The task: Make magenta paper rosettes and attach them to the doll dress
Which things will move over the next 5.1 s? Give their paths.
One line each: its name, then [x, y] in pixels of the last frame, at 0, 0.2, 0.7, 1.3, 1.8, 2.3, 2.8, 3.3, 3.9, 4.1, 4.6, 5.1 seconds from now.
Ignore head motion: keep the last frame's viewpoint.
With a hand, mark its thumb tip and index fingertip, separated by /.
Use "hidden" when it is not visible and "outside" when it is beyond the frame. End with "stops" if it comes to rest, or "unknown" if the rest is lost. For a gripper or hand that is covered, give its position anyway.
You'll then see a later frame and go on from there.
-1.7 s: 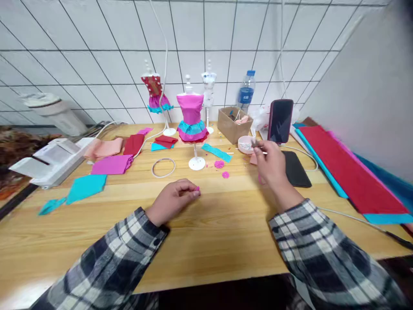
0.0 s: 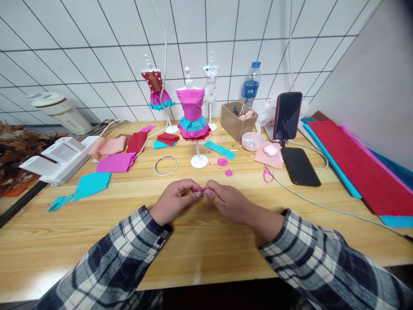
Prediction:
small magenta paper piece: [201, 191] [202, 191] [202, 194] [210, 178] [201, 183] [200, 186] [203, 190] [202, 190] [202, 191] [204, 191] [201, 192] [204, 195]
black-handled thread snips: [206, 192] [209, 191] [218, 189] [221, 188] [209, 208] [205, 191] hidden hidden hidden hidden [217, 185] [222, 177]
left hand: [204, 194]/[202, 197] [204, 194]/[203, 197] [205, 195]/[204, 198] [204, 190]/[207, 194] [202, 187]/[204, 188] [204, 193]/[201, 192] [206, 196]/[203, 197] [205, 196]/[202, 197] [206, 197]/[203, 197] [207, 197]/[205, 198] stops
right hand: [205, 192]/[210, 199] [205, 192]/[209, 198] [204, 193]/[203, 187] [215, 186]/[214, 187] [208, 199]/[204, 200] [208, 189]/[210, 196] [207, 190]/[210, 197] [207, 192]/[212, 198] [206, 192]/[211, 199] [207, 192]/[212, 199] [215, 188]/[219, 187] [208, 195]/[210, 196]

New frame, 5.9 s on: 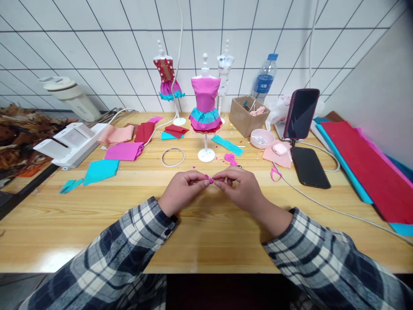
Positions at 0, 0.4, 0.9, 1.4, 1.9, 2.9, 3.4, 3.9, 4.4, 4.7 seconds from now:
small magenta paper piece: [210, 179] [211, 182] [212, 185] [213, 190] [215, 193] [213, 185] [214, 185] stops
right hand: [216, 183]/[213, 181] [217, 185]/[215, 185] [212, 190]/[215, 190] [214, 190]/[216, 193] [216, 186]/[213, 186] stops

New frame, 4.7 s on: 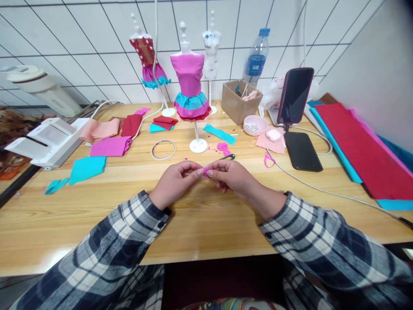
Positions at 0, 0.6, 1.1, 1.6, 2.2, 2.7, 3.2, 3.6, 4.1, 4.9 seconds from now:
left hand: [206, 171]/[204, 173] [204, 180]/[201, 183] [199, 176]/[198, 175] [200, 176]/[201, 177] [201, 176]/[201, 175] [201, 174]/[200, 176] [200, 175]/[200, 177] [198, 172]/[199, 172] [204, 172]/[202, 173] [204, 175]/[200, 174]
right hand: [206, 173]/[206, 173] [211, 181]/[208, 174] [210, 177]/[205, 176] [208, 176]/[206, 178] [207, 174]/[206, 177] [208, 170]/[207, 171] [204, 175]/[206, 177] stops

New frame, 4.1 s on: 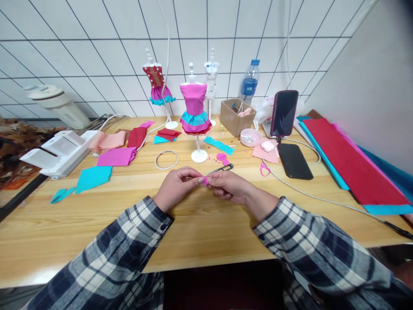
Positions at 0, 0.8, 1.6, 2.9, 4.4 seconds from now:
right hand: [203, 180]/[207, 185] [205, 180]/[208, 182] [205, 185]/[206, 186] [207, 184]/[207, 182] [204, 179]/[204, 175]

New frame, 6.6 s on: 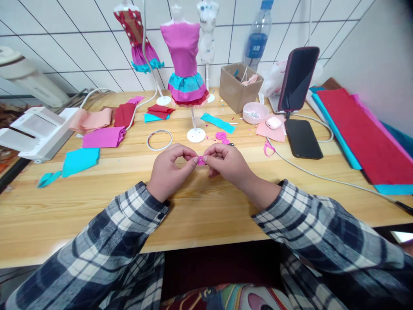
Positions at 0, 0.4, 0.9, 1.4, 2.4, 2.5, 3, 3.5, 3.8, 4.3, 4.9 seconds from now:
small magenta paper piece: [201, 161] [201, 158] [200, 166] [204, 173] [204, 175] [204, 176] [204, 174] [203, 172] [203, 172] [200, 172] [201, 164]
left hand: [196, 159]/[196, 161] [204, 161]/[202, 161] [203, 170]/[200, 172] [199, 170]/[198, 168] [200, 173]/[201, 174] [200, 173]/[201, 174] [201, 172]/[201, 173] [201, 170]/[200, 171] [200, 170]/[199, 171] [199, 165]/[198, 166] [201, 164]/[198, 164]
right hand: [202, 161]/[205, 161] [201, 158]/[206, 158] [205, 162]/[203, 156] [207, 171]/[203, 160] [209, 172]/[208, 174] [209, 172]/[208, 174] [207, 170]/[210, 172] [206, 170]/[205, 170] [205, 170]/[205, 171] [203, 171]/[205, 172] [201, 161]/[203, 167]

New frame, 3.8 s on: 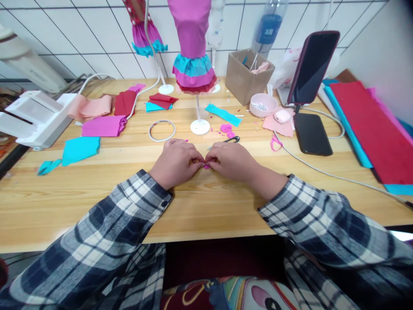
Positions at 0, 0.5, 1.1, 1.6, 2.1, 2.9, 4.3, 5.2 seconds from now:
small magenta paper piece: [206, 165] [204, 164] [206, 156] [197, 149] [205, 157] [204, 152] [204, 153] [198, 148]
black-handled thread snips: [230, 140] [230, 140] [230, 140] [230, 140] [230, 140] [230, 140] [230, 140] [219, 150]
left hand: [204, 163]/[202, 164] [203, 157]/[201, 158] [205, 155]/[202, 155] [201, 147]/[195, 146] [206, 155]/[201, 146] [207, 153]/[204, 156] [207, 154]/[204, 156] [201, 150]/[198, 151]
right hand: [209, 163]/[209, 163] [206, 164]/[209, 165] [206, 153]/[208, 159] [210, 147]/[205, 141] [203, 156]/[209, 157] [204, 152]/[208, 155] [206, 153]/[209, 157] [226, 149]/[224, 148]

